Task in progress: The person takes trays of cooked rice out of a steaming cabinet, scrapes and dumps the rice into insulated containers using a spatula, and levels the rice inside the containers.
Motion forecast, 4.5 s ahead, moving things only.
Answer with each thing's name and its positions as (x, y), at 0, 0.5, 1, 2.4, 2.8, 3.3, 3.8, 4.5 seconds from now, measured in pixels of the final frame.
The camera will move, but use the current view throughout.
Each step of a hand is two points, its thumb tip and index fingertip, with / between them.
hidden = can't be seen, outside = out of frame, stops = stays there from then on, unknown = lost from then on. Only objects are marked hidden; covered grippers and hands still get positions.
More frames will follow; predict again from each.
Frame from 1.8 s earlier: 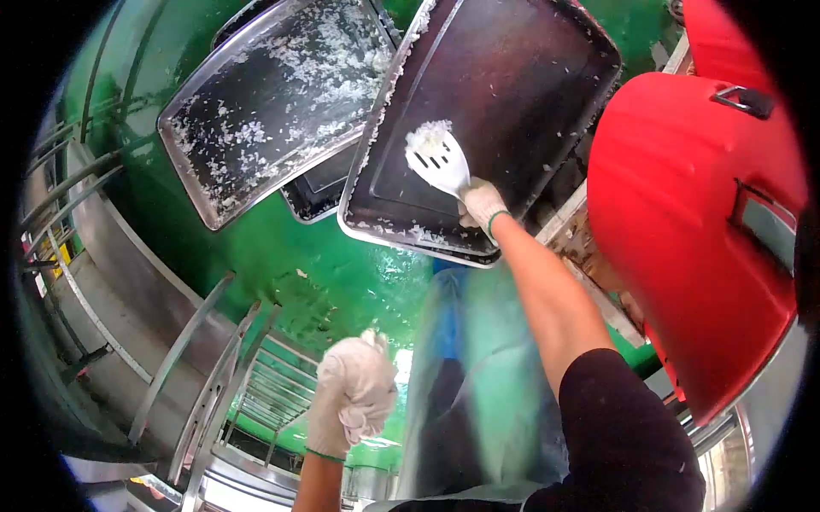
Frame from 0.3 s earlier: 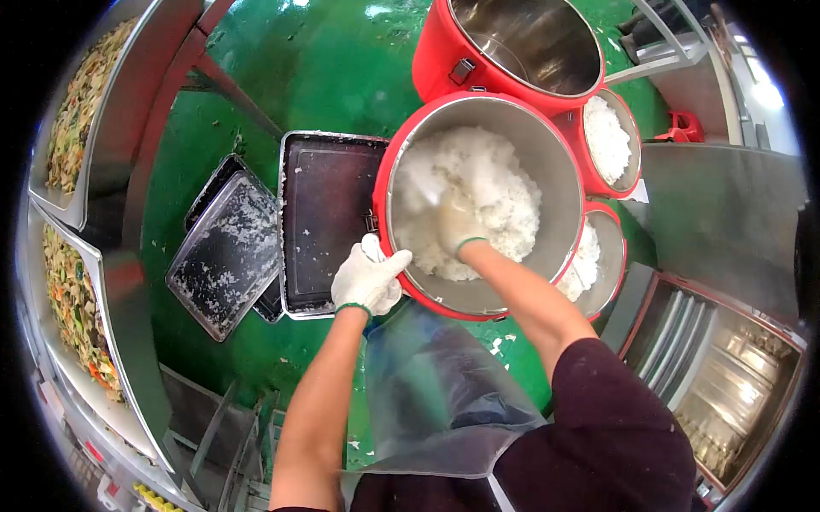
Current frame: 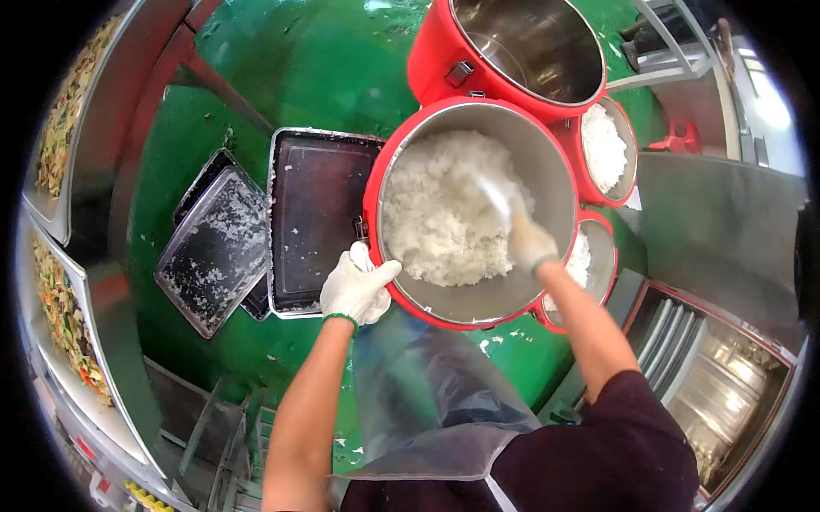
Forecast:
white slotted rice spatula: (495, 197) (524, 215) (486, 154) (462, 263) (472, 227) (489, 155) (466, 195) (505, 289)
white cloth: (370, 282) (370, 282) (370, 281) (372, 282) (371, 281) (371, 282) (370, 285) (365, 395)
left hand: (396, 268)/(365, 260) (398, 268)/(365, 259) (396, 268)/(361, 255) (394, 267)/(368, 270) (394, 269)/(361, 271) (393, 269)/(360, 271) (384, 268)/(361, 274) (347, 383)/(355, 386)
right hand: (502, 232)/(500, 200) (514, 247)/(511, 227) (491, 178)/(497, 156) (493, 270)/(465, 256) (515, 241)/(484, 218) (502, 192)/(481, 166) (472, 222)/(479, 198) (527, 324)/(508, 287)

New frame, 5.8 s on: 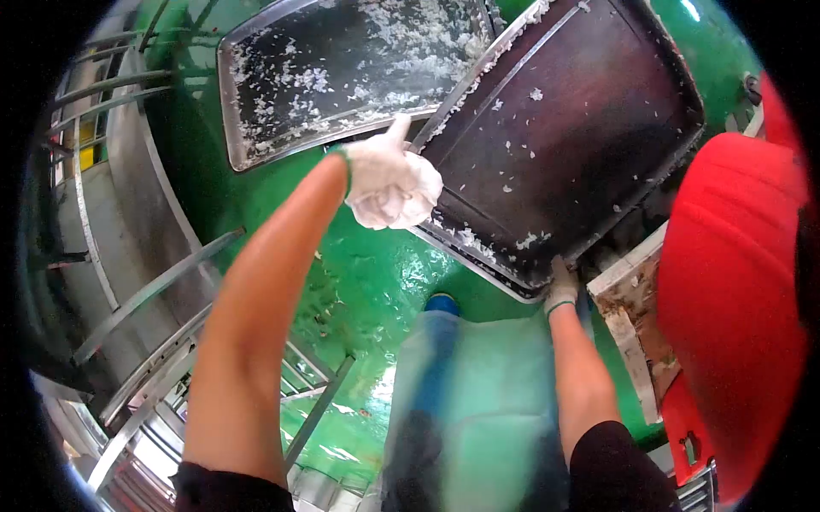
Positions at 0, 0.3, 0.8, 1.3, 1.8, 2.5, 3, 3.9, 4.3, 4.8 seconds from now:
white cloth: (400, 195) (365, 190) (322, 297) (455, 151) (454, 159) (446, 246) (356, 253) (336, 357) outside hidden
scraped black tray: (557, 141) (527, 140) (320, 83) (318, 77) (332, 73) (352, 98) (386, 90) (397, 51) stops
rice-flecked metal tray: (352, 70) (352, 70) (352, 70) (480, 50) (501, 131) (529, 130) hidden hidden hidden hidden
left hand: (412, 172)/(409, 138) (394, 187)/(391, 201) (311, 265)/(324, 261) (424, 138)/(448, 135) (420, 140)/(439, 136) (419, 222)/(429, 236) (347, 236)/(327, 237) (316, 361)/(318, 350) outside unknown
right hand: (557, 257)/(558, 252) (548, 265)/(557, 259) (478, 55)/(493, 49) (470, 56)/(504, 53) (479, 30)/(498, 46) (488, 231)/(473, 224) (530, 160)/(545, 140) (565, 313)/(579, 288) unknown

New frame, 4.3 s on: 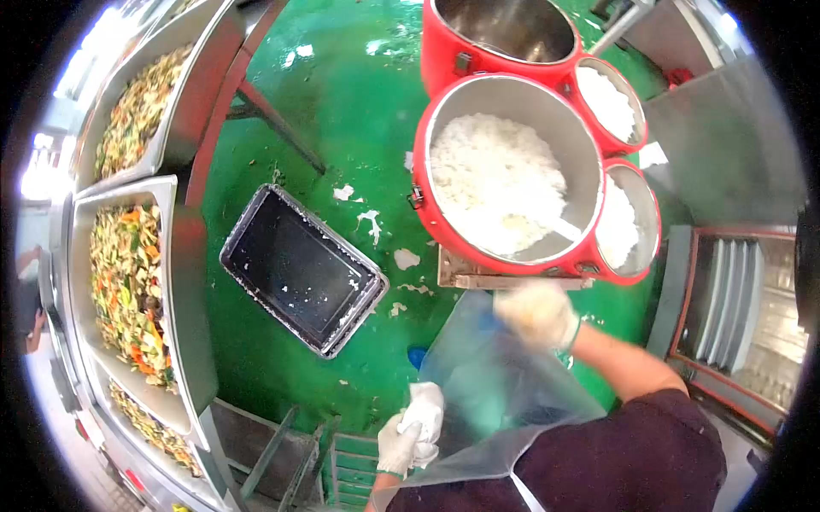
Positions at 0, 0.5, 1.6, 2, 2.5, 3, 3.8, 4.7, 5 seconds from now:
white slotted rice spatula: (548, 220) (548, 207) (623, 377) (613, 415) (621, 423) (565, 473) hidden (627, 287) (618, 287)
white cloth: (424, 417) (432, 413) (385, 438) (407, 450) (446, 491) outside (503, 429) (433, 328) (401, 359)
left hand: (416, 425)/(411, 415) (418, 431)/(406, 420) (369, 438)/(366, 416) (399, 446)/(395, 426) (440, 491)/(437, 475) outside (501, 421)/(493, 406) (433, 320)/(433, 315) (404, 350)/(401, 342)
right hand: (511, 318)/(503, 300) (577, 240)/(563, 230) (613, 405)/(612, 405) (598, 447)/(600, 444) (608, 450)/(605, 448) (548, 485)/(545, 486) (617, 429)/(618, 426) (644, 342)/(645, 342) (636, 347)/(634, 344)

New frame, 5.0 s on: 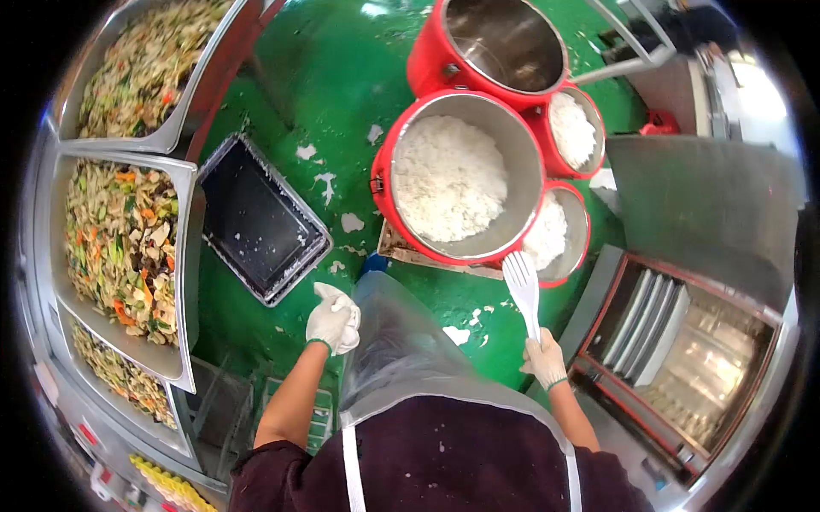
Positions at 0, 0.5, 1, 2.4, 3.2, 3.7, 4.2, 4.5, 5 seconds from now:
white slotted rice spatula: (524, 294) (567, 394) (588, 431) (655, 348) (636, 382) (651, 381) (684, 340) (689, 385) (680, 426)
white cloth: (343, 317) (473, 364) (578, 385) (660, 314) (664, 326) (670, 325) (688, 338) (694, 349) (665, 325)
white cloth: hidden hidden hidden hidden hidden hidden (683, 341) (683, 363) (677, 385)
left hand: (347, 311)/(345, 304) (478, 337)/(484, 347) (595, 367)/(587, 373) (669, 301)/(661, 307) (668, 323)/(669, 325) (676, 317)/(672, 326) (696, 331)/(685, 346) (700, 346)/(690, 348) (671, 322)/(667, 328)
right hand: (530, 342)/(530, 339) (548, 421)/(546, 416) (575, 432)/(570, 428) (648, 352)/(644, 353) (635, 377)/(628, 377) (650, 376)/(643, 376) (678, 345)/(677, 339) (686, 373)/(686, 367) (675, 407)/(675, 400)

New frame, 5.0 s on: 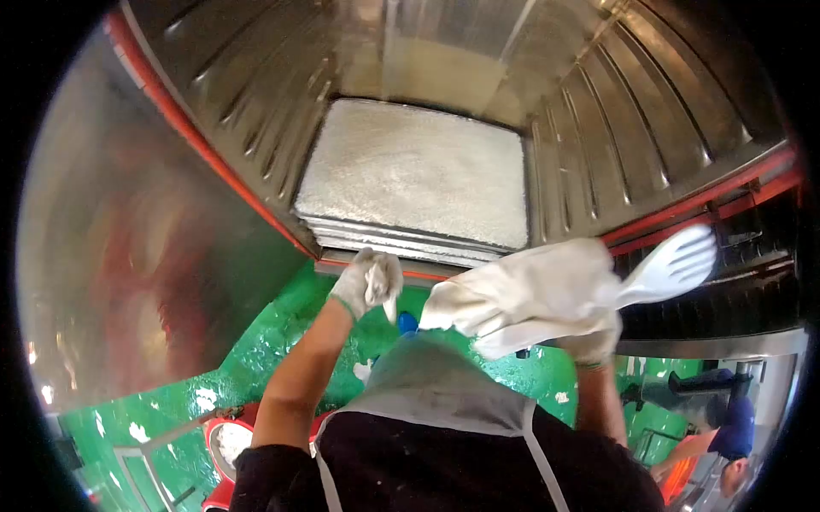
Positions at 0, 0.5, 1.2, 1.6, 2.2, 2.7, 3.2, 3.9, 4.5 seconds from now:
white slotted rice spatula: (656, 276) (632, 325) (544, 253) (539, 241) (537, 258) (539, 260) (473, 287) (342, 336) outside
white cloth: (383, 280) (391, 247) (381, 314) (298, 308) (291, 274) (298, 281) (292, 404) outside outside
white cloth: (523, 297) (574, 279) (523, 283) (519, 286) (518, 294) hidden hidden hidden outside
full tray of cooked rice: (415, 173) (419, 177) (412, 223) (399, 228) (396, 224) (380, 264) (361, 351) (395, 503) outside
left hand: (372, 251)/(387, 257) (394, 246)/(399, 246) (371, 296)/(379, 300) (264, 278)/(266, 279) (293, 259)/(285, 260) (290, 250)/(294, 258) (268, 387)/(278, 389) outside outside
right hand: (589, 315)/(568, 291) (567, 309)/(574, 297) (522, 281)/(527, 275) (518, 273)/(517, 276) (516, 285)/(517, 285) (523, 298)/(523, 299) (475, 277)/(475, 277) (392, 353)/(385, 349) outside

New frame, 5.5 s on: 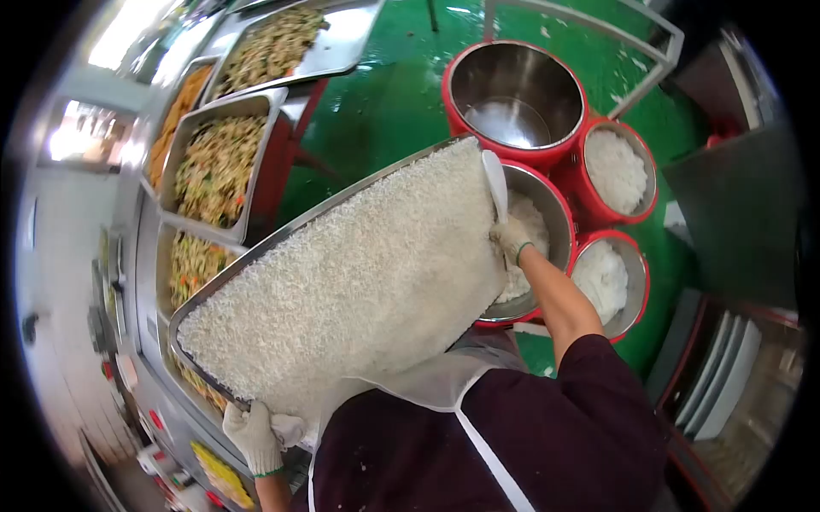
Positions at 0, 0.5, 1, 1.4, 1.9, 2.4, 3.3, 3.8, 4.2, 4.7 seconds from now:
white slotted rice spatula: (497, 188) (526, 208) (542, 182) (508, 224) (510, 180) (468, 226) (486, 118) (508, 246) (456, 213) hidden
white cloth: (291, 430) (275, 323) hidden hidden hidden hidden hidden hidden hidden (273, 314)
full tray of cooked rice: (346, 288) (371, 212) (392, 222) (381, 235) (360, 223) (354, 225) (339, 225) (349, 214) (353, 217) (342, 216)
left hand: (254, 402)/(256, 398) (261, 290)/(260, 299) (276, 292)/(273, 294) (264, 287)/(262, 289) (267, 316)/(266, 317) (263, 305)/(259, 313) (254, 311)/(252, 321) (254, 297)/(249, 307) (259, 293)/(258, 297) (259, 282)/(260, 275)
right hand: (491, 234)/(491, 232) (532, 245)/(542, 220) (582, 202)/(580, 195) (522, 226)/(527, 221) (560, 205)/(567, 198) (499, 227)/(498, 222) (532, 148)/(534, 135) (534, 272)/(538, 264) (499, 217)/(498, 204) (497, 251)/(498, 245)

